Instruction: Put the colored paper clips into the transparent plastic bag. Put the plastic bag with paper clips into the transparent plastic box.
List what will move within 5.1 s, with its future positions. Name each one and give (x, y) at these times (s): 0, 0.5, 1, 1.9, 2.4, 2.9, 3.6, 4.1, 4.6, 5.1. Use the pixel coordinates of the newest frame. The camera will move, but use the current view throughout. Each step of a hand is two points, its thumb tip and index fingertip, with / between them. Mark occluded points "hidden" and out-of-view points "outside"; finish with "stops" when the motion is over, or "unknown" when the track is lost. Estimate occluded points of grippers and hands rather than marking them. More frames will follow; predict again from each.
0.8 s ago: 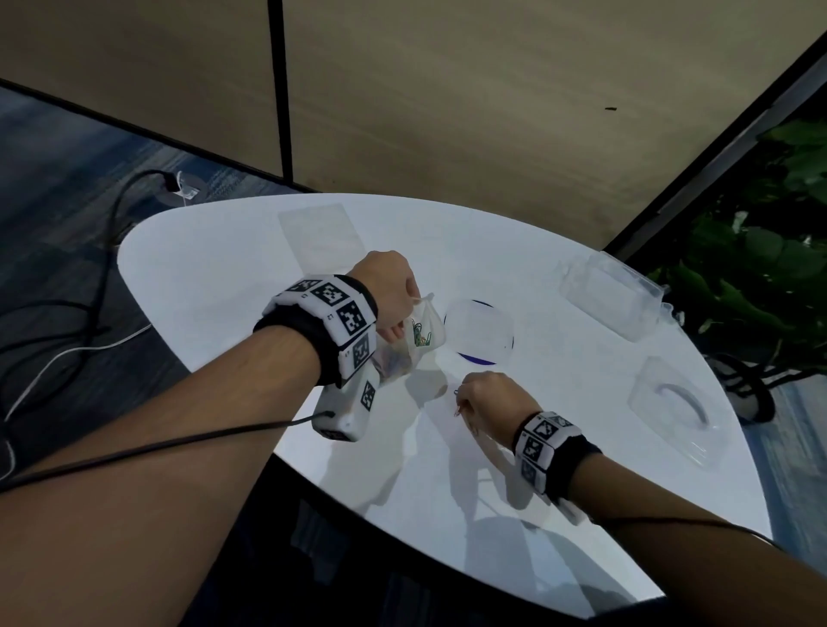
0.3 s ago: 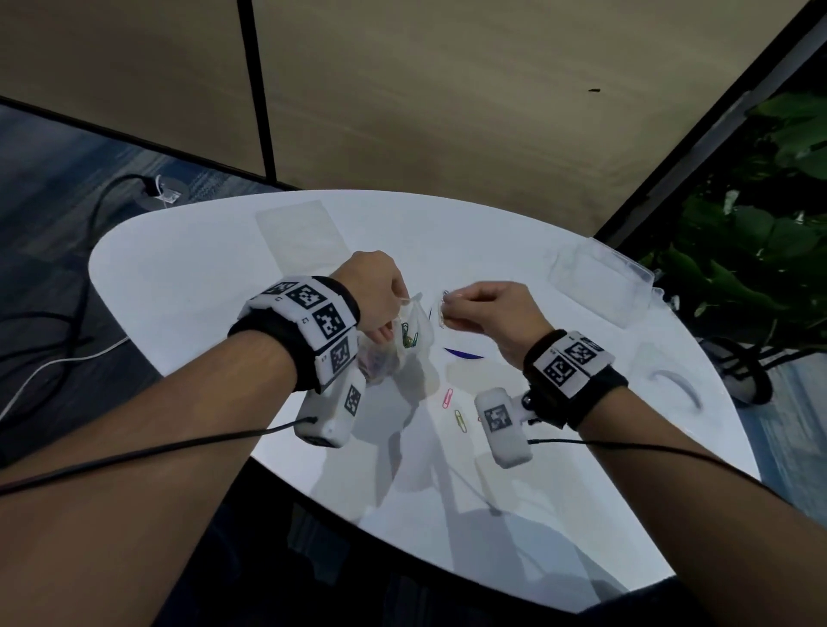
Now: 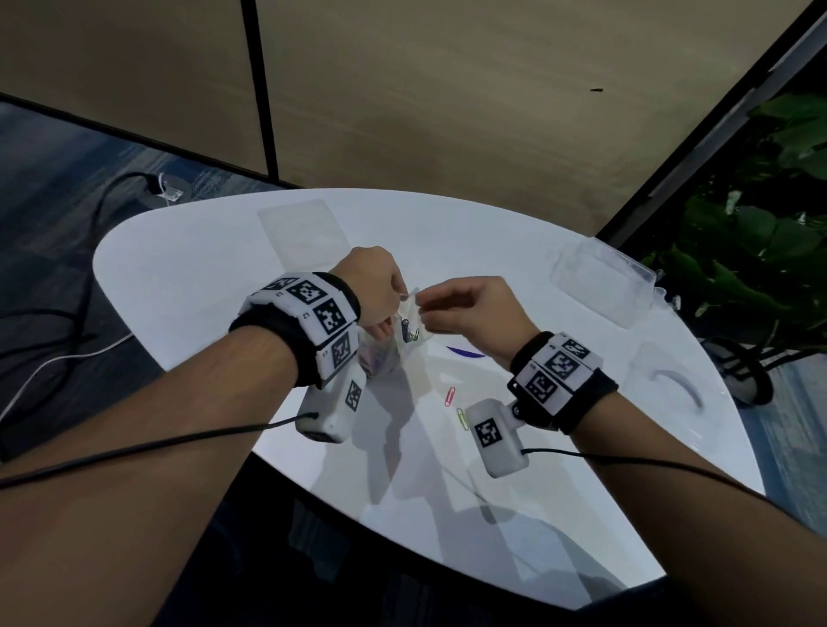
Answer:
clear plastic bag of colored paper clips: (401, 336) (394, 337) (387, 333) (393, 338) (398, 339) (397, 347) (419, 370) (434, 362) (451, 341) (443, 344)
left hand: (391, 296)/(406, 303) (390, 299)/(399, 302) (384, 297)/(395, 301) (395, 298)/(398, 304) (396, 299)/(405, 305) (407, 301)/(414, 311) (458, 308)/(458, 313) (472, 320)/(464, 319) (411, 285)/(411, 287) (317, 293)/(324, 270)
right hand: (424, 321)/(420, 301) (462, 425)/(479, 405) (441, 402)/(447, 394) (463, 425)/(457, 412) (471, 417)/(462, 412) (415, 318)/(430, 322) (446, 336)/(448, 340) (467, 331)/(464, 338) (490, 316)/(488, 321) (592, 335)/(602, 325)

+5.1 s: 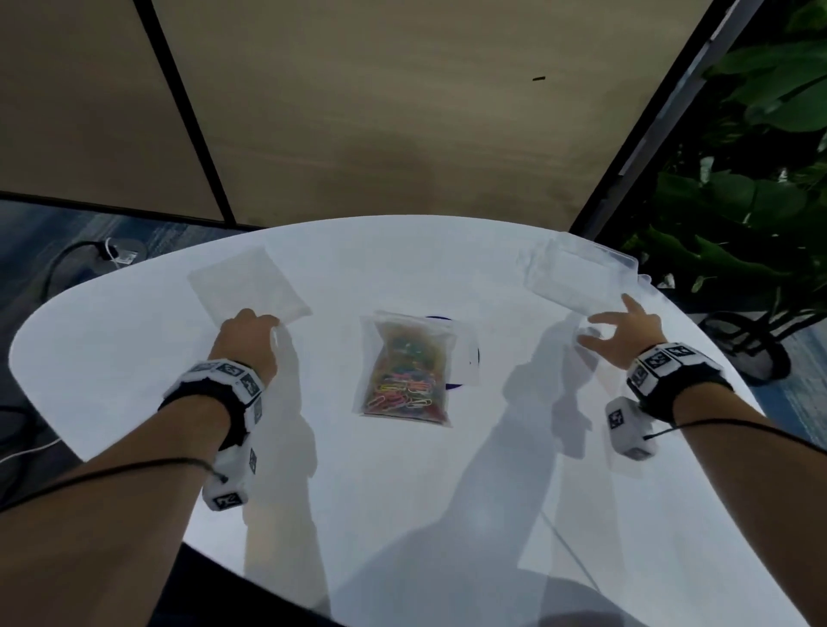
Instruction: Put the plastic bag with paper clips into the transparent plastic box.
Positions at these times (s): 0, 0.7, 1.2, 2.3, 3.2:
transparent plastic box: (581, 273) (535, 382) (517, 430) stops
clear box lid with handle: (618, 346) (618, 346) (672, 384) (609, 337) (514, 403)
flat translucent plastic insert: (248, 290) (269, 357) (507, 318) (516, 379) hidden
left hand: (265, 347)/(273, 319) (265, 408)/(266, 404) (498, 356)/(502, 323) (479, 366)/(494, 340) (473, 416)/(462, 371)
right hand: (578, 341)/(588, 327) (545, 446)/(547, 445) (668, 385)/(725, 391) (687, 365)/(708, 348) (581, 430)/(578, 401)

